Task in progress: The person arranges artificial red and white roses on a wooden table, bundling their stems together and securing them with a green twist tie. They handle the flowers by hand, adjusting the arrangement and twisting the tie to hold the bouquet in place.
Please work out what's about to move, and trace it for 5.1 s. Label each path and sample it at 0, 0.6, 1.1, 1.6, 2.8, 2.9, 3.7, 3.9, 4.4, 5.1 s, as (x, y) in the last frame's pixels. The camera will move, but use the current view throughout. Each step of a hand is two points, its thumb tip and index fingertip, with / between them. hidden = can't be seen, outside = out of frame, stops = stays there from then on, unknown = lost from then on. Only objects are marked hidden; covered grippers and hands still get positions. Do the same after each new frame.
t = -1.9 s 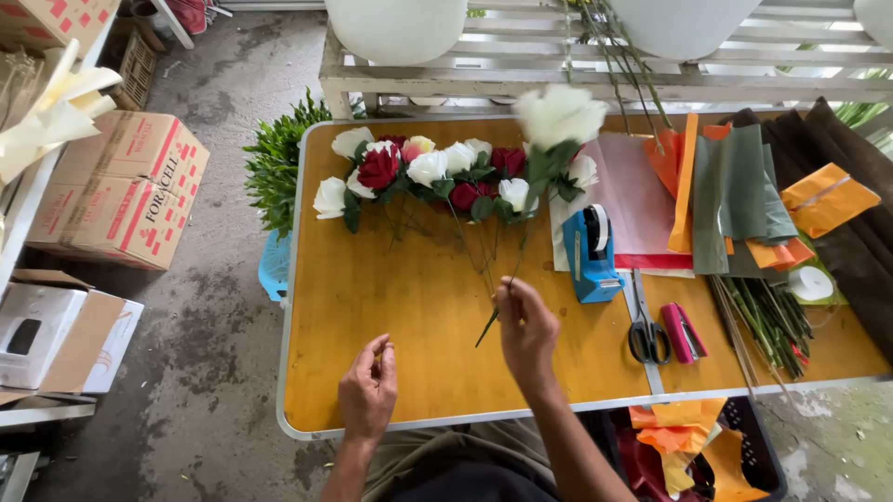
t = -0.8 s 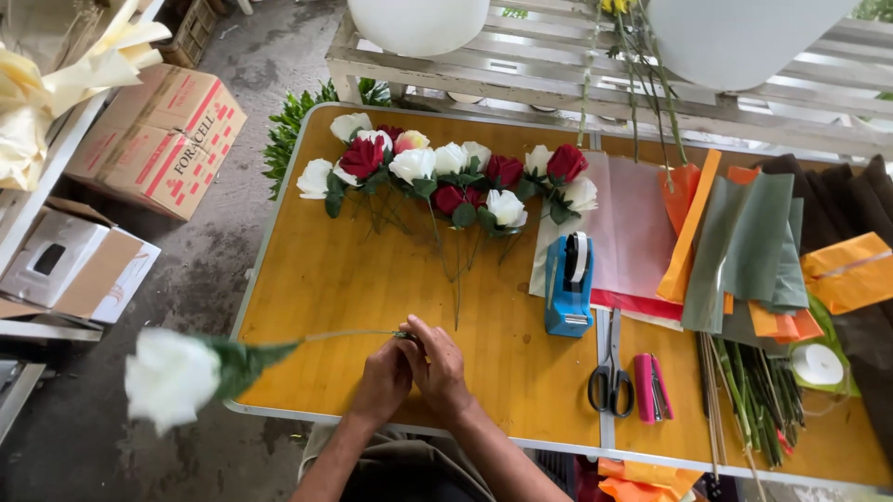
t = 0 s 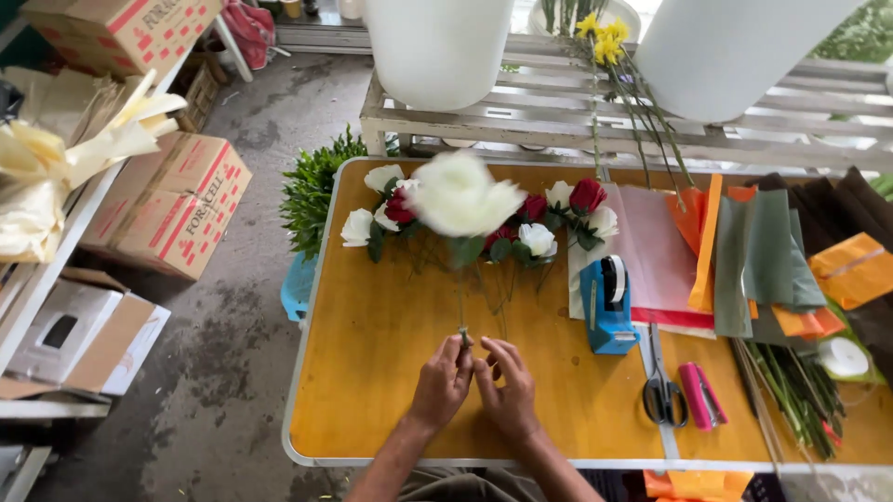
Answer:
white artificial rose with long stem: (462, 195) (503, 172) (594, 220) (535, 200) (522, 244) (523, 246) (526, 257) (554, 246) (471, 292) (473, 288)
left hand: (470, 353)/(470, 346) (464, 353)/(470, 339) (459, 356)/(474, 348) (503, 334)/(515, 318) (485, 384)/(502, 373) (489, 385)/(505, 376) (498, 395)/(508, 393) (485, 379)/(492, 388) (476, 343)/(466, 292) (460, 328)/(449, 275)
right hand: (478, 362)/(482, 339) (464, 358)/(469, 334) (479, 352)/(476, 344) (532, 356)/(513, 344) (501, 319)/(492, 328) (504, 316)/(496, 327) (519, 315)/(502, 329) (536, 310)/(519, 311) (515, 331)/(511, 345) (514, 324)/(504, 319)

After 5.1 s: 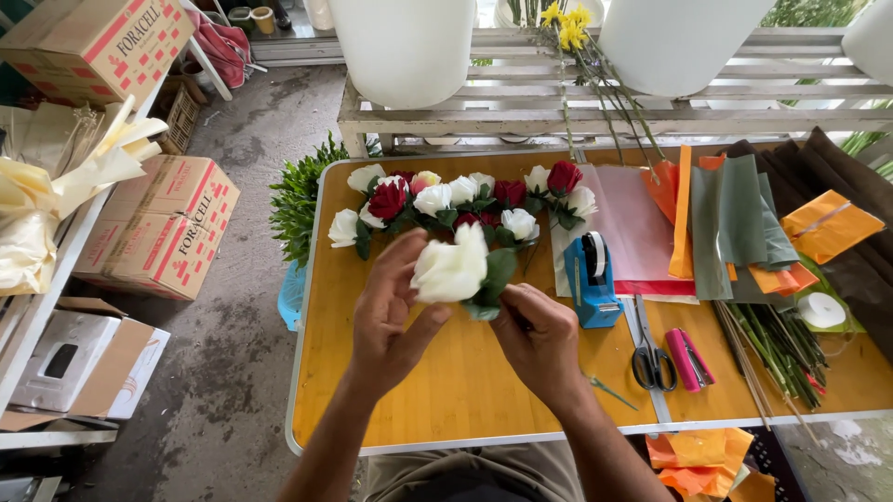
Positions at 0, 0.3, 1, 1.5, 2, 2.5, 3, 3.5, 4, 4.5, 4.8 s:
white artificial rose with long stem: (451, 268) (485, 228) (416, 247) (405, 223) (395, 240) (393, 246) (410, 251) (392, 255) (375, 234) (365, 235) (344, 247)
left hand: (440, 304)/(425, 257) (465, 312)/(476, 292) (457, 304)/(471, 291) (433, 269)/(452, 264) (413, 281)/(433, 273) (415, 297)/(427, 294) (422, 295)/(436, 304) (413, 298)/(423, 294) (399, 276)/(397, 266) (384, 277)/(398, 265) (369, 289)/(380, 271)
right hand: (494, 299)/(483, 296) (490, 285)/(481, 287) (476, 288)/(482, 283) (473, 352)/(460, 341) (452, 378)/(447, 363) (445, 382)/(436, 370) (456, 384)/(444, 374) (459, 383)/(447, 378) (448, 392)/(437, 378) (445, 398)/(431, 385) (456, 363)/(442, 362)

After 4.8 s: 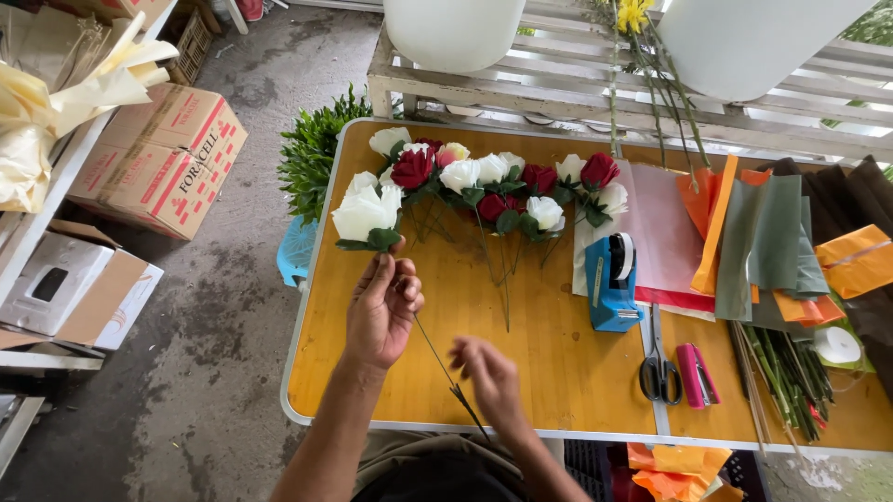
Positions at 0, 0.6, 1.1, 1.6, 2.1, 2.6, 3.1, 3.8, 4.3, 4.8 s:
white artificial rose with long stem: (367, 212) (359, 213) (395, 242) (400, 242) (394, 248) (395, 246) (415, 183) (471, 173) (480, 174) (468, 178)
red artificial rose: (490, 208) (490, 208) (490, 208) (503, 210) (531, 239) (534, 240) (516, 265) (486, 254) (497, 258) (513, 249)
white artificial rose: (460, 174) (456, 181) (456, 202) stops
left hand: (389, 261)/(401, 243) (386, 277)/(386, 247) (419, 319)/(426, 293) (420, 334)/(431, 313) (425, 343)/(429, 318) (427, 341)/(432, 317) (441, 290)/(446, 272) (487, 303)/(491, 286) (479, 300)/(489, 307) (485, 298)/(491, 292)
right hand: (466, 349)/(451, 344) (471, 266)/(473, 256) (498, 270)/(509, 256) (511, 274)/(510, 274) (518, 305)/(514, 302) (519, 312)/(520, 303) (497, 348)/(496, 340) (475, 329)/(476, 318) (480, 324)/(481, 319) (485, 323)/(490, 309)

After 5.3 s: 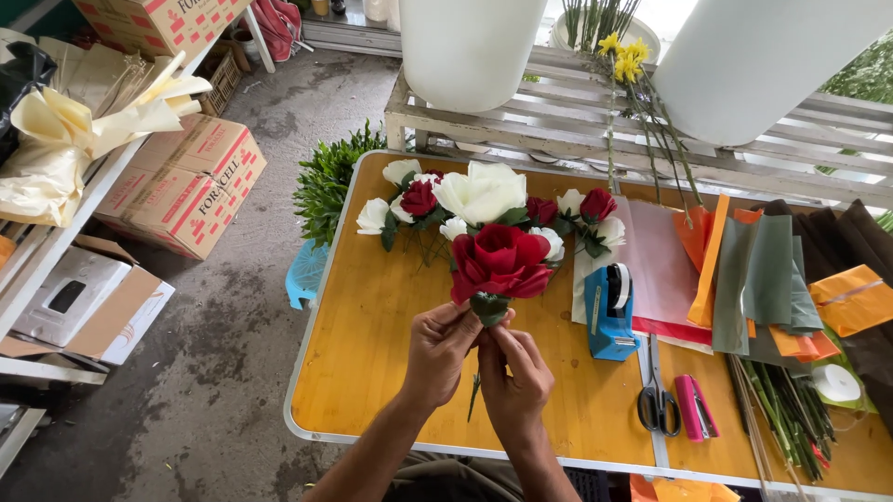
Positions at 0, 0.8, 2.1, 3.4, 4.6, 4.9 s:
white artificial rose with long stem: (480, 194) (483, 179) (441, 180) (410, 196) (333, 248) (337, 253)
red artificial rose: (500, 264) (488, 245) (464, 232) (431, 234) (363, 281) (367, 287)
left hand: (486, 314)/(499, 302) (483, 300)/(491, 287) (464, 297)/(473, 291) (441, 295)/(451, 290) (380, 341)/(387, 333) (384, 343)/(391, 334)
right hand: (484, 336)/(491, 324) (478, 343)/(486, 320) (463, 360)/(467, 344) (460, 370)/(465, 353) (517, 283)/(521, 292) (530, 284)/(528, 297)

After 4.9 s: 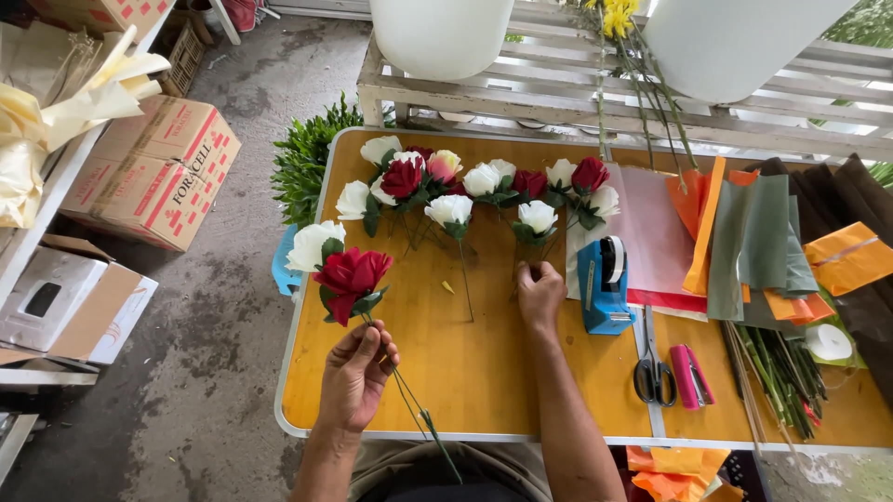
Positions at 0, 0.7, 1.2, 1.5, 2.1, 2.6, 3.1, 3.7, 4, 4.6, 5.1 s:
white artificial rose with long stem: (315, 245) (339, 219) (362, 172) (367, 143) (330, 130) (321, 120) (324, 131) (369, 128) (384, 136) (370, 135) (352, 123)
red artificial rose: (352, 279) (379, 253) (407, 222) (422, 208) (395, 174) (402, 165) (405, 172) (419, 185) (438, 195) (440, 194) (434, 177)
white artificial rose: (537, 216) (571, 216) (568, 215) (561, 216) (548, 247) (500, 267) (473, 272) (490, 295) (471, 301) (461, 300) (462, 272)
left hand: (374, 336)/(380, 327) (397, 316)/(405, 306) (425, 287)/(427, 282) (428, 271)/(434, 270) (413, 257)/(421, 242) (422, 245)/(428, 234) (424, 252)/(434, 246) (429, 266)/(444, 261) (443, 278)/(451, 264) (446, 280)/(454, 263) (447, 268)/(457, 253)
right hand: (523, 262)/(522, 275) (528, 266)/(536, 258) (539, 264)/(545, 255) (537, 264)/(542, 258) (521, 300)/(524, 289) (485, 340)/(484, 321) (459, 333)/(461, 327) (497, 362)/(526, 338) (484, 359)/(492, 344) (482, 351)/(489, 336) (481, 321)/(484, 310)

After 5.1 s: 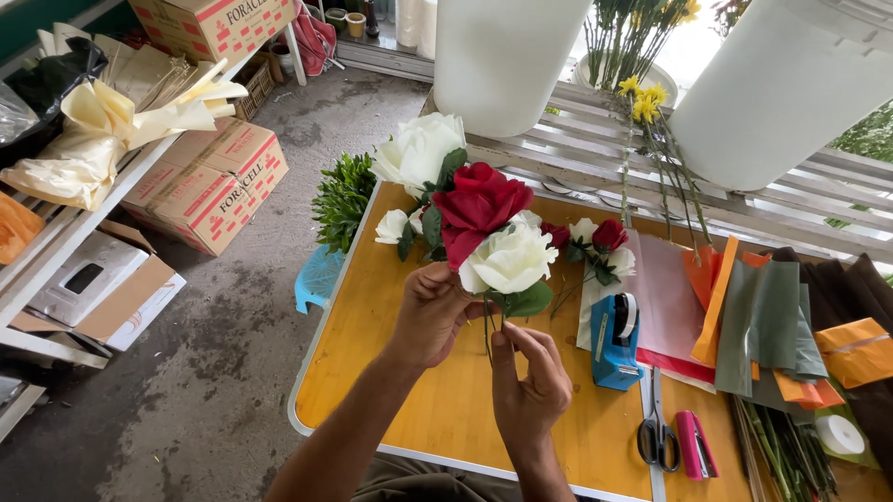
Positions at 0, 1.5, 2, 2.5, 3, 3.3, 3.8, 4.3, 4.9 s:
white artificial rose with long stem: (420, 152) (448, 178) (442, 196) (466, 198) (479, 193) (447, 175) (431, 183) (440, 193) (451, 188)
red artificial rose: (479, 205) (492, 230) (510, 242) (514, 249) (508, 240) (483, 216) (477, 214) (494, 232) (501, 230)
white artificial rose: (508, 259) (508, 286) (533, 296) (533, 303) (524, 289) (508, 259) (506, 255) (522, 277) (526, 276)
left hand: (478, 284)/(488, 273) (492, 331)/(496, 320) (505, 341)/(504, 334) (502, 341)/(508, 334) (502, 338)/(501, 341) (500, 314)/(503, 314) (498, 314)/(505, 310) (504, 332)/(509, 327) (504, 333)/(512, 320)
right hand: (500, 337)/(504, 328) (491, 357)/(497, 345) (496, 359)/(503, 350) (497, 359)/(503, 349) (493, 357)/(498, 344) (494, 352)/(501, 339) (495, 357)/(499, 344) (498, 368)/(496, 360) (496, 371)/(495, 366)

